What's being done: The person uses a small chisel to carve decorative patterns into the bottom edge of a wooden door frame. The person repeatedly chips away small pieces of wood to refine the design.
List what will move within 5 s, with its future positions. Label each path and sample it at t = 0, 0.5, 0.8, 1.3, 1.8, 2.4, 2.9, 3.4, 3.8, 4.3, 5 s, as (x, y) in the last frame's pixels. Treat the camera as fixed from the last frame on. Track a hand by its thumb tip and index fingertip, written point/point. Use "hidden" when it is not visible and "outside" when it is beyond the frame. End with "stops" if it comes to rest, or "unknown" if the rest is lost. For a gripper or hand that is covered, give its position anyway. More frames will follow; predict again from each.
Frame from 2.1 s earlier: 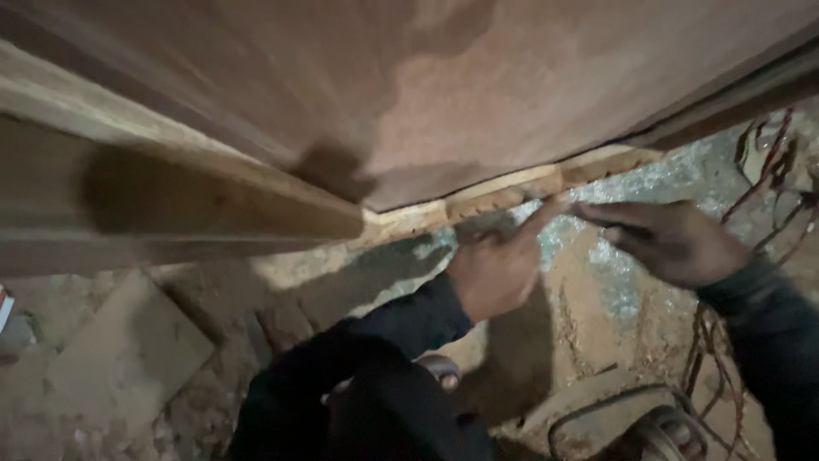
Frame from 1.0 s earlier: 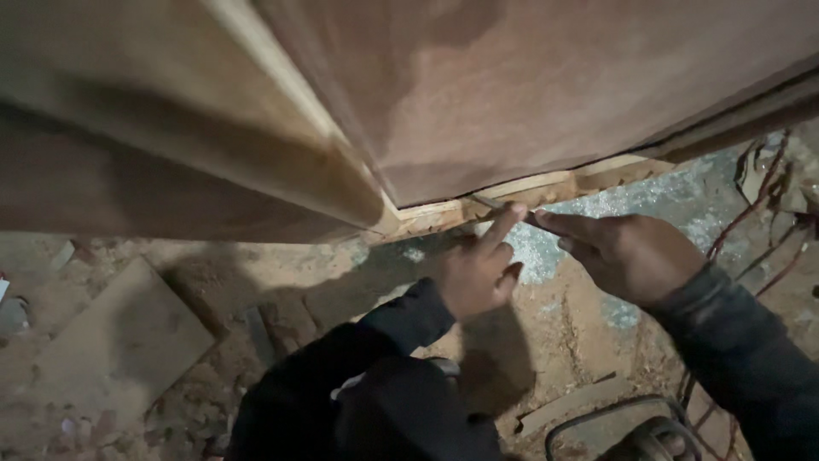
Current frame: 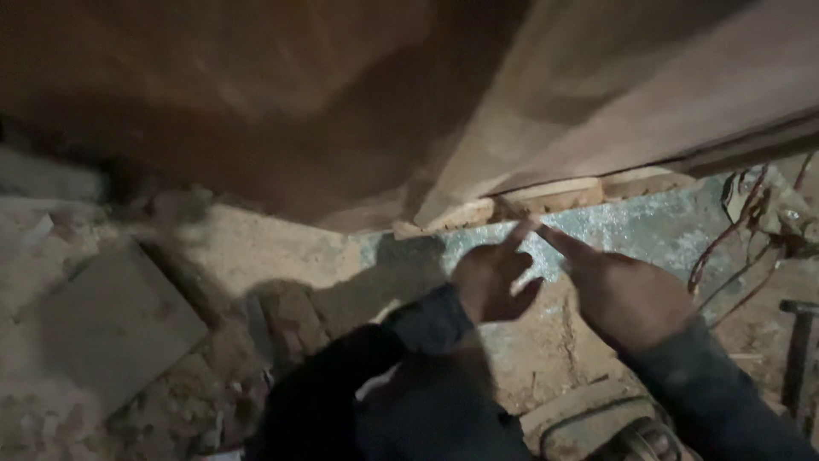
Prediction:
small metal chisel: (534, 225) (531, 233) (520, 228) (510, 218) (503, 243) (507, 240) (519, 213) (513, 238) (528, 215) (523, 238) (531, 229)
left hand: (534, 276)/(518, 270) (516, 280)/(511, 265) (506, 288)/(512, 230) (503, 289)/(505, 229) (508, 298)/(499, 219) (506, 305)/(507, 234) (506, 299)/(503, 218) (505, 292)/(502, 207) (511, 295)/(513, 213) (517, 294)/(517, 207) (516, 282)/(531, 212)
right hand: (570, 269)/(549, 221) (539, 286)/(532, 239) (521, 283)/(527, 242) (519, 281)/(521, 245) (511, 282)/(514, 238) (519, 286)/(517, 241) (522, 274)/(526, 240) (525, 279)/(519, 243) (532, 268)/(532, 236) (533, 272)/(538, 234) (529, 279)/(541, 244)

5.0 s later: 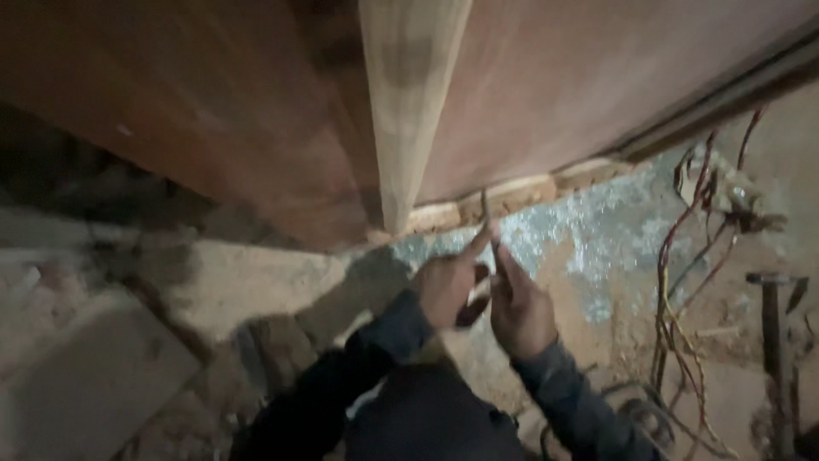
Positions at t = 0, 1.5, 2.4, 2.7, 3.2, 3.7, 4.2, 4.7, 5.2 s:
small metal chisel: (491, 234) (527, 198) (514, 206) (525, 205) (525, 211) (489, 216) (484, 235) (479, 251) (476, 229)
left hand: (484, 286)/(490, 219) (511, 267)/(499, 244) (504, 278)/(490, 258) (497, 262)/(487, 249) (495, 269)/(484, 261) (485, 272)/(471, 265) (458, 293)/(455, 278) (448, 300)/(447, 288) (450, 307)/(445, 290)
right hand: (495, 280)/(502, 247) (571, 222)/(547, 196) (563, 224)/(539, 197) (561, 224)/(535, 196) (545, 239)/(528, 210) (531, 249)/(510, 217) (507, 277)/(498, 248) (487, 289)/(486, 257) (485, 291)/(482, 258)

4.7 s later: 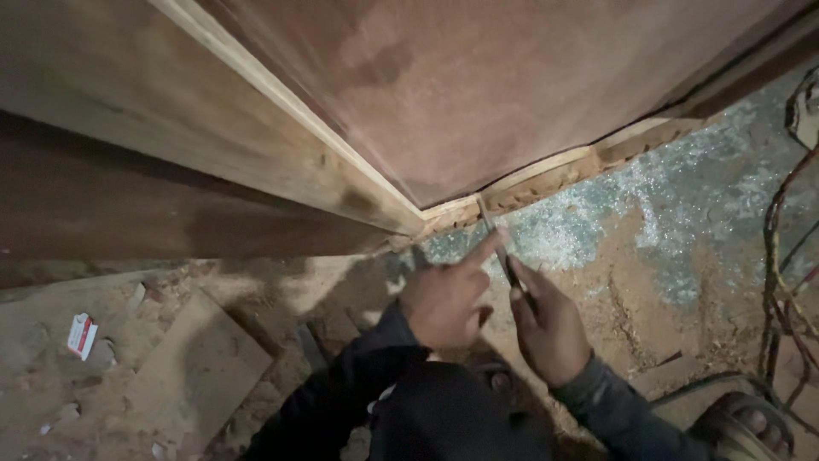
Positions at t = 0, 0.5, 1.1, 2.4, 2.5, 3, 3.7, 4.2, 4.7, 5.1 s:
small metal chisel: (499, 246) (492, 224) (490, 233) (461, 243) (484, 239) (481, 240) (474, 241) (468, 238) (446, 238) (442, 241)
left hand: (470, 301)/(468, 289) (474, 307)/(468, 290) (468, 303)/(464, 290) (455, 298)/(451, 264) (452, 299)/(447, 276) (453, 302)/(444, 287) (446, 297)/(442, 283) (439, 297)/(441, 269) (433, 296)/(425, 288) (430, 295)/(430, 252)
right hand: (513, 285)/(510, 251) (509, 288)/(502, 254) (512, 285)/(509, 253) (494, 272)/(486, 243) (495, 274)/(484, 245) (496, 268)/(483, 243) (490, 279)/(479, 249) (478, 273)/(468, 241) (473, 282)/(464, 248) (468, 281)/(462, 251)

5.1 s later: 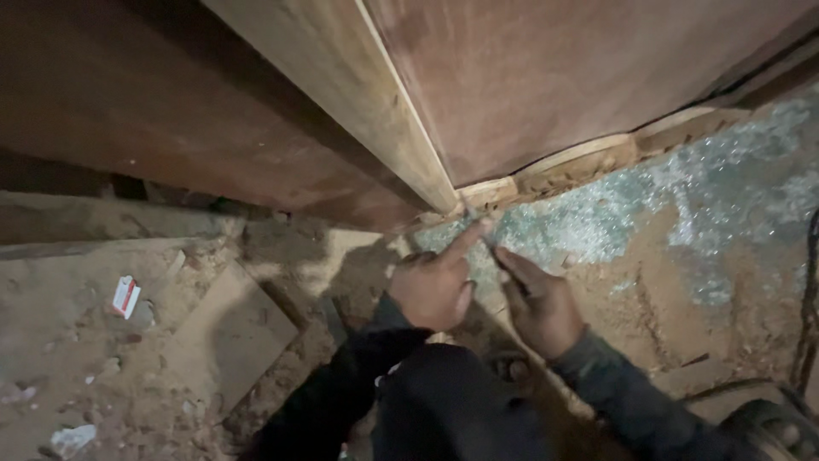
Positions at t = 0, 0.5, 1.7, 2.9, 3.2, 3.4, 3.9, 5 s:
left hand: (473, 293)/(476, 250) (470, 291)/(461, 283) (464, 291)/(454, 286) (482, 300)/(471, 293) (483, 289)/(482, 274) (480, 295)/(468, 292) (491, 291)/(481, 287) (484, 294)/(475, 294)
right hand: (511, 281)/(506, 252) (505, 278)/(503, 250) (494, 283)/(494, 252) (500, 286)/(490, 254) (497, 297)/(488, 262) (498, 289)/(486, 260) (509, 285)/(500, 254) (498, 287)/(488, 258)

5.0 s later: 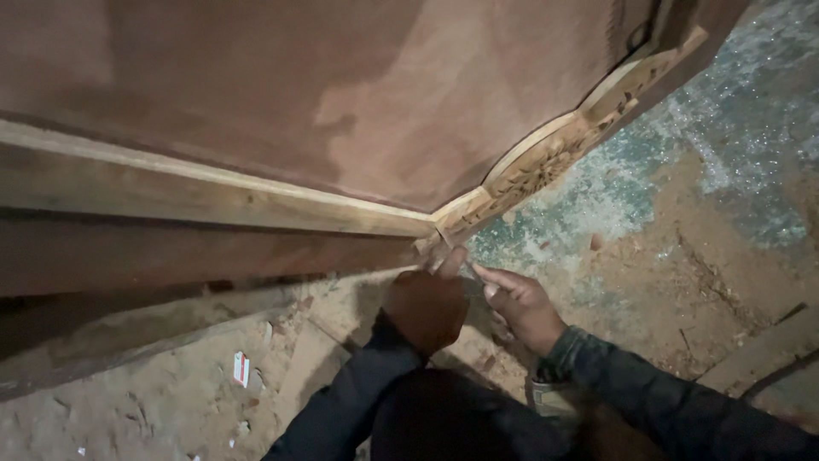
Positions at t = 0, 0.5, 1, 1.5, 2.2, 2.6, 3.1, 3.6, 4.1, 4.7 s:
small metal chisel: (463, 261) (462, 263) (489, 229) (664, 106) (658, 55) (693, 47) (676, 66) (695, 66) (677, 65) (675, 57)
left hand: (454, 304)/(447, 306) (455, 304)/(453, 301) (477, 291)/(461, 278) (594, 216)/(592, 193) (632, 152)/(671, 78) (674, 177)/(680, 74) (689, 181)/(683, 71) (679, 185)/(684, 107) (681, 187)/(681, 122) (676, 191)/(675, 107)
right hand: (482, 290)/(468, 263) (477, 281)/(461, 261) (505, 267)/(494, 236) (676, 170)/(682, 127) (717, 95)/(677, 64) (749, 124)/(712, 81) (738, 130)/(698, 87) (730, 114)/(699, 80) (734, 119)/(697, 83) (739, 123)/(706, 83)

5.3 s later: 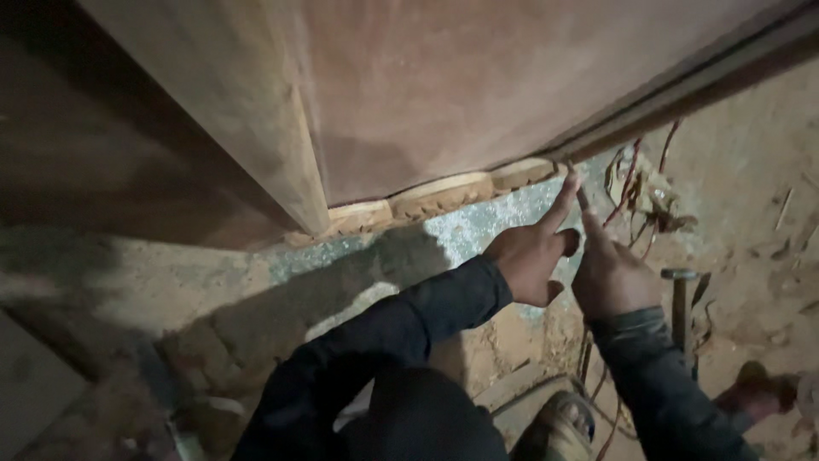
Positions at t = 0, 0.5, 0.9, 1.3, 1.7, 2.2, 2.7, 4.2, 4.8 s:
left hand: (541, 281)/(556, 247) (553, 279)/(562, 251) (553, 284)/(562, 252) (553, 281)/(566, 252) (554, 275)/(566, 250) (550, 278)/(563, 255) (554, 279)/(566, 257) (547, 277)/(564, 242) (522, 241)/(526, 227)

